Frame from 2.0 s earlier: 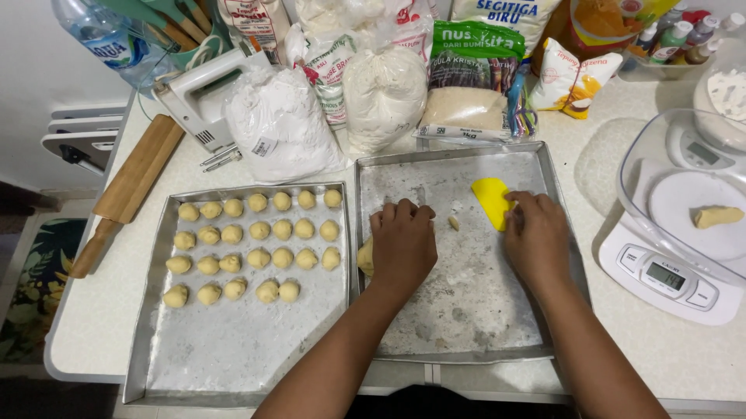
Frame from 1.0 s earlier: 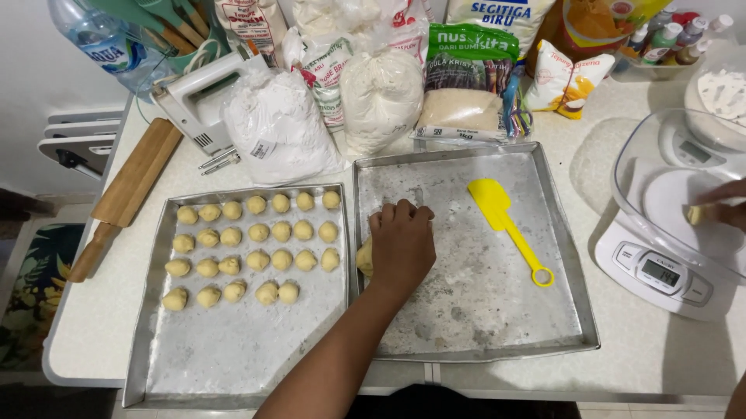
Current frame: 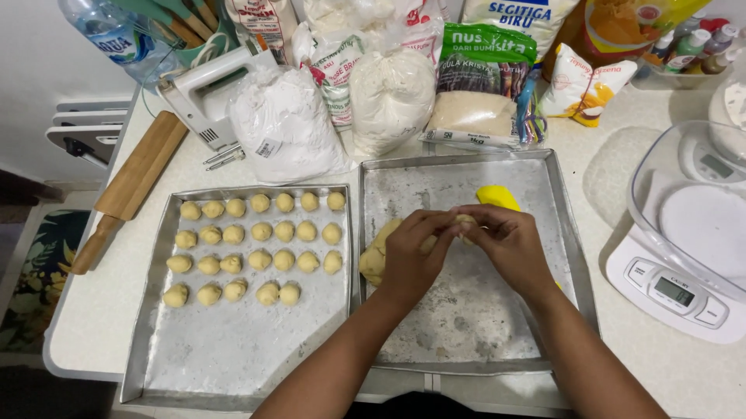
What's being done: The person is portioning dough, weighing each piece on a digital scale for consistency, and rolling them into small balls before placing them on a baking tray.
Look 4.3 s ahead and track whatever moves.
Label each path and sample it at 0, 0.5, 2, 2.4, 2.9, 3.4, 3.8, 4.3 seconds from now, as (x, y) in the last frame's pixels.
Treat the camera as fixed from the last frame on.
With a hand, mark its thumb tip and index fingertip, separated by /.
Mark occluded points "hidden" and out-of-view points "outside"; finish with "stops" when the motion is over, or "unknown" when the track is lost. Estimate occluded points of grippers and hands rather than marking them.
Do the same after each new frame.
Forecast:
small dough ball: (464, 222) (482, 227) (474, 243) (471, 232) outside (731, 230) stops
left hand: (457, 226)/(457, 215) (481, 249)/(467, 230) (469, 237)/(458, 238) (466, 231)/(453, 234) (439, 222)/(440, 209) (429, 228)/(428, 219) stops
right hand: (456, 226)/(453, 208) (462, 233)/(462, 218) (477, 225)/(480, 217) (460, 239)/(457, 216) (730, 200)/outside unknown

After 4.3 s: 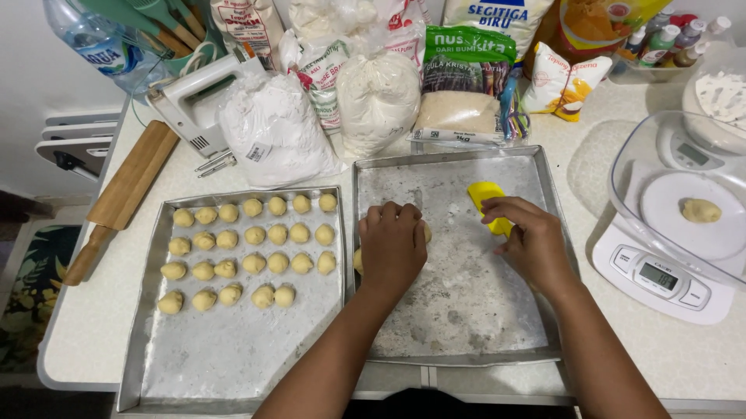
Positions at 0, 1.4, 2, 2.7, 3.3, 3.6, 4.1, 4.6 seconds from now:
small dough ball: (701, 211) (584, 192) (282, 294) (305, 303) stops
small dough ball: (263, 297) (263, 297) (257, 299) (250, 301) (245, 301) hidden hidden hidden
left hand: (418, 225)/(416, 219) (453, 222)/(452, 205) (282, 294)/(282, 285) (268, 316)/(267, 293) (274, 314)/(268, 293) (281, 310)/(279, 291) (312, 313)/(306, 285) (348, 291)/(329, 258)
right hand: (509, 224)/(483, 218) (581, 205)/(591, 183) (433, 244)/(436, 206) (436, 243)/(435, 213) (439, 242)/(438, 213) (440, 242)/(439, 213) (441, 241)/(439, 213) (496, 216)/(496, 194)

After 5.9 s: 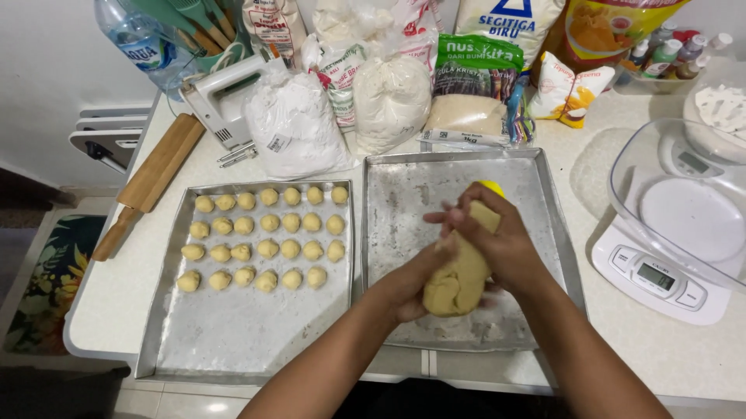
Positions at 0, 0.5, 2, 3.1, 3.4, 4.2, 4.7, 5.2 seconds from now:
yellow plastic spatula: (495, 192) (495, 192) (495, 192) (503, 219) (508, 210) (462, 220) (448, 204) (449, 202)
large lump of dough: (462, 265) (485, 243) (425, 230) (421, 243) (421, 242) (414, 246) (413, 241) (415, 238)
left hand: (461, 237)/(491, 244) (483, 286)/(475, 271) (429, 258)/(402, 240) (457, 231)/(459, 216) (458, 229)/(461, 215) (458, 236)/(454, 225) (457, 230)/(452, 223) (457, 225)/(447, 222)
right hand: (445, 213)/(451, 218) (509, 173)/(488, 212) (442, 224)/(446, 201) (489, 208)/(506, 187) (495, 193)/(498, 181) (471, 219)/(470, 227) (457, 206)/(455, 215) (453, 202)/(450, 209)

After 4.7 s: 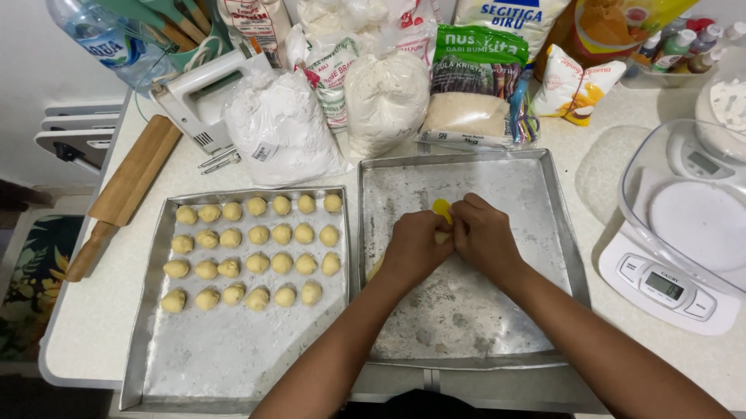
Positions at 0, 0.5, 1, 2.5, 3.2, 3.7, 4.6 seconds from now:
yellow plastic spatula: (449, 220) (449, 217) (483, 268) (523, 253) stops
large lump of dough: (410, 251) (413, 249) (413, 253) (412, 254) (414, 254) (425, 235) (383, 240)
oblong piece of dough: hidden hidden hidden (472, 250) (542, 291) (502, 226) (476, 229)
left hand: (457, 239)/(451, 230) (457, 235)/(446, 230) (450, 231)/(443, 228) (448, 234)/(442, 228) (445, 233)/(441, 231) (428, 216)/(433, 202) (469, 241)/(466, 213)
right hand: (456, 213)/(454, 222) (452, 208)/(448, 215) (467, 233)/(463, 230) (463, 260)/(462, 239) (529, 301)/(519, 283) (484, 230)/(483, 220) (471, 237)/(473, 213)

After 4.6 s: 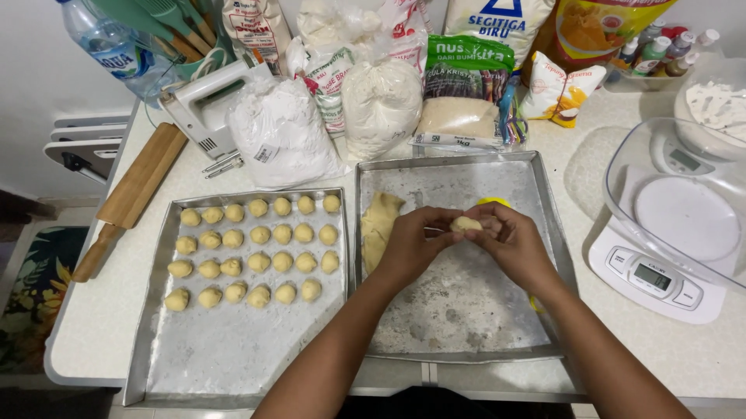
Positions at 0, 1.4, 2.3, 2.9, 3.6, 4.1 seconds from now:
yellow plastic spatula: (507, 242) (499, 255) stops
oblong piece of dough: (467, 223) (447, 237) (707, 197) (694, 220) stops
left hand: (462, 238)/(459, 212) (443, 243)/(443, 227) (455, 269)/(449, 258) (454, 269)/(451, 256) (454, 270)/(451, 255) (455, 269)/(447, 261)
right hand: (464, 234)/(465, 212) (484, 243)/(493, 208) (713, 192)/(722, 190) (497, 251)/(496, 232) stops

